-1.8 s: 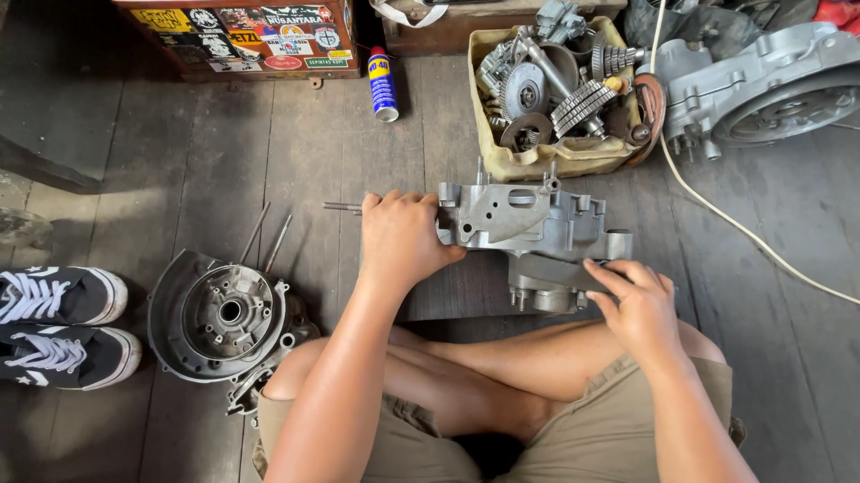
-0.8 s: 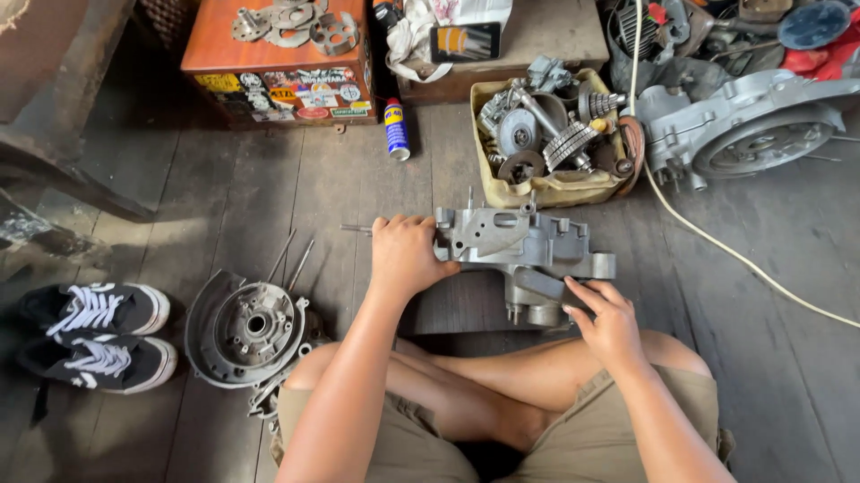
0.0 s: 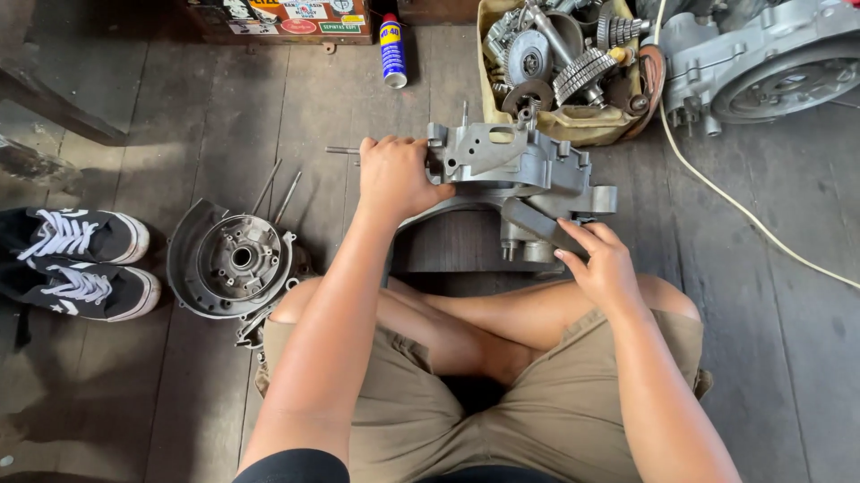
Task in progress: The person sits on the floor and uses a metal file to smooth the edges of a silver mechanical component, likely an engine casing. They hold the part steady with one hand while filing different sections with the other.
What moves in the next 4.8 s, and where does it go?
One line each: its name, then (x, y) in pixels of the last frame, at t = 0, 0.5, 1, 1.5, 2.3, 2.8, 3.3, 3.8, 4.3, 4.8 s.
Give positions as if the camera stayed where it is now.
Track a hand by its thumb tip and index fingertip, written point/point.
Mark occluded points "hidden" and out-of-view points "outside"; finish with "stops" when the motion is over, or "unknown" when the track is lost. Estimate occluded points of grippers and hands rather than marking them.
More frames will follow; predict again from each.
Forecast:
flat metal file: (554, 232) (572, 229) (589, 238) (556, 233) (567, 242) (566, 235) (556, 245) (560, 247) (571, 243) (564, 242)
right hand: (557, 256)/(557, 224) (581, 255)/(577, 220) (599, 263)/(594, 231) (571, 256)/(563, 224) (575, 264)/(571, 234) (575, 257)/(574, 227) (561, 264)/(559, 236) (567, 266)/(563, 239) (580, 265)/(579, 235) (575, 264)/(570, 235)

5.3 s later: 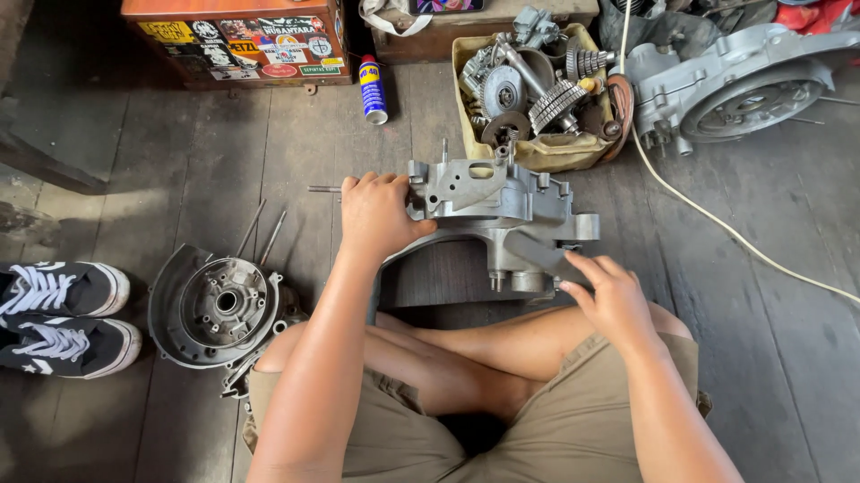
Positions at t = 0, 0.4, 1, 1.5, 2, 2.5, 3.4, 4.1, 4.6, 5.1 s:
flat metal file: (556, 263) (543, 275) (424, 254) (416, 266) (399, 273) (392, 284) (410, 285) (419, 277) (427, 275) (429, 274)
left hand: (434, 222)/(402, 206) (434, 223)/(401, 206) (447, 216)/(408, 190) (456, 216)/(415, 197) (452, 224)/(415, 193) (454, 228)/(416, 195) (450, 226)/(409, 198) (448, 228)/(406, 205) stops
right hand: (566, 288)/(563, 259) (580, 314)/(577, 275) (435, 281)/(426, 249) (417, 281)/(412, 252) (404, 292)/(402, 267) (405, 317)/(392, 287) (435, 321)/(424, 295) (434, 313)/(423, 283) (442, 313)/(431, 282) (443, 317)/(432, 286)

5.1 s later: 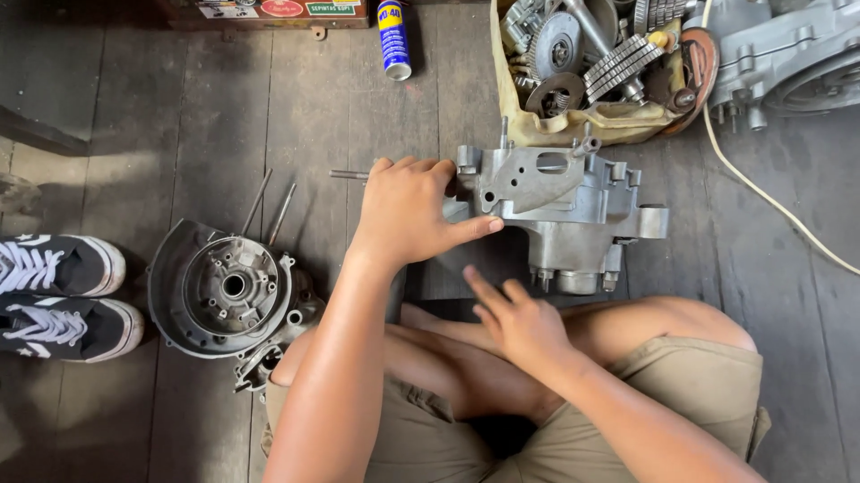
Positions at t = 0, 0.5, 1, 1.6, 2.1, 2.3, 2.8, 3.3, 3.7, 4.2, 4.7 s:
flat metal file: (462, 264) (469, 253) (436, 276) (438, 277) (462, 257) (436, 279) (465, 250) (441, 271) (465, 251) (456, 260) (430, 284)
right hand: (477, 312)/(465, 278) (481, 295)/(471, 259) (459, 317)/(445, 285) (458, 317)/(444, 286) (471, 295)/(465, 257) (458, 322)/(444, 290) (472, 287)/(464, 249) (460, 310)/(448, 274) (474, 286)/(466, 249) (473, 300)/(463, 264) (459, 323)/(443, 295)

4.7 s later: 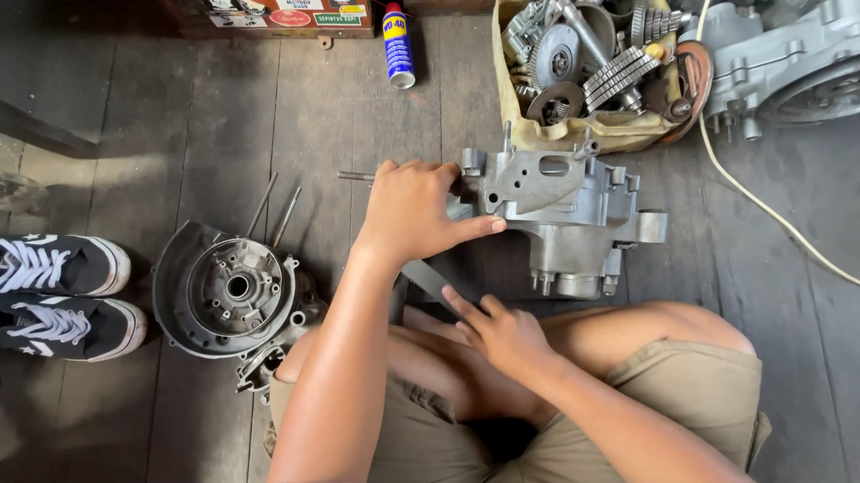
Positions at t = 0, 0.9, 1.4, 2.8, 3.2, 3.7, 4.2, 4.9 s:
flat metal file: (434, 284) (421, 300) (456, 262) (421, 299) (439, 271) (444, 270) (441, 265) (453, 255)
right hand: (463, 324)/(447, 296) (456, 335)/(435, 309) (466, 301)/(456, 266) (453, 328)/(434, 298) (459, 304)/(445, 272) (468, 312)/(454, 277) (453, 292)/(445, 261) (460, 277)/(454, 246)

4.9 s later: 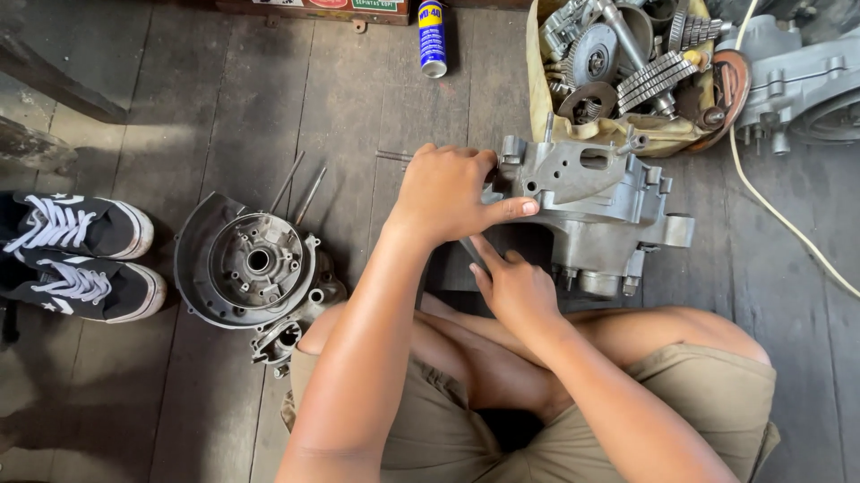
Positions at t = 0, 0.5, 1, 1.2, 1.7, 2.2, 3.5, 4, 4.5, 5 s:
silver engine casing with long studs: (574, 204) (570, 203) (570, 205) (570, 205) (574, 203) (576, 203) (571, 204) (556, 193) (569, 195) (563, 196)
flat metal file: (472, 247) (501, 224) (498, 222) (505, 249) (499, 237) (497, 229) (486, 230) (485, 234) (487, 224) (447, 261)
left hand: (535, 206)/(486, 171) (423, 147)/(420, 169) (422, 156)/(424, 168) (416, 147)/(417, 175) (423, 150)/(418, 176) (422, 155)/(419, 166) (433, 154)/(414, 173) (423, 145)/(408, 150) stops
right hand: (476, 269)/(473, 238) (516, 279)/(515, 234) (513, 268)/(507, 228) (524, 310)/(520, 269) (516, 297)/(512, 256) (510, 284)/(508, 245) (498, 288)/(499, 248) (501, 288)/(503, 250) (500, 280)/(501, 240) (478, 313)/(471, 274)

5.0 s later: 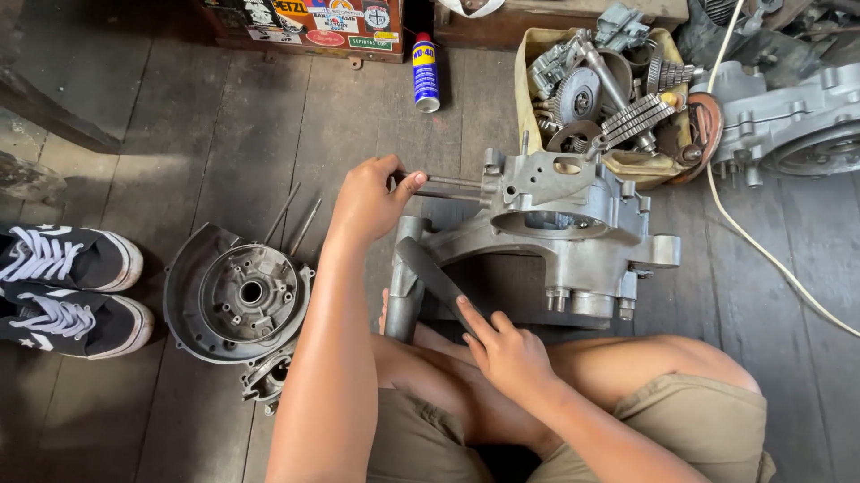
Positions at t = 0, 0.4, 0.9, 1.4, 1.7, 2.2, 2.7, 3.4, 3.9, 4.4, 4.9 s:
flat metal file: (441, 286) (474, 264) (469, 270) (490, 244) (495, 251) (506, 264) (508, 264) (485, 236) (488, 247) (492, 253) (496, 266)
right hand: (472, 337)/(464, 298) (493, 316)/(487, 278) (493, 325)/(485, 285) (509, 296)/(503, 257) (515, 303)/(509, 262) (528, 317)/(523, 277) (531, 327)/(523, 282) (498, 280)/(494, 253) (500, 294)/(498, 263) (507, 305)/(504, 272) (511, 324)/(510, 290)

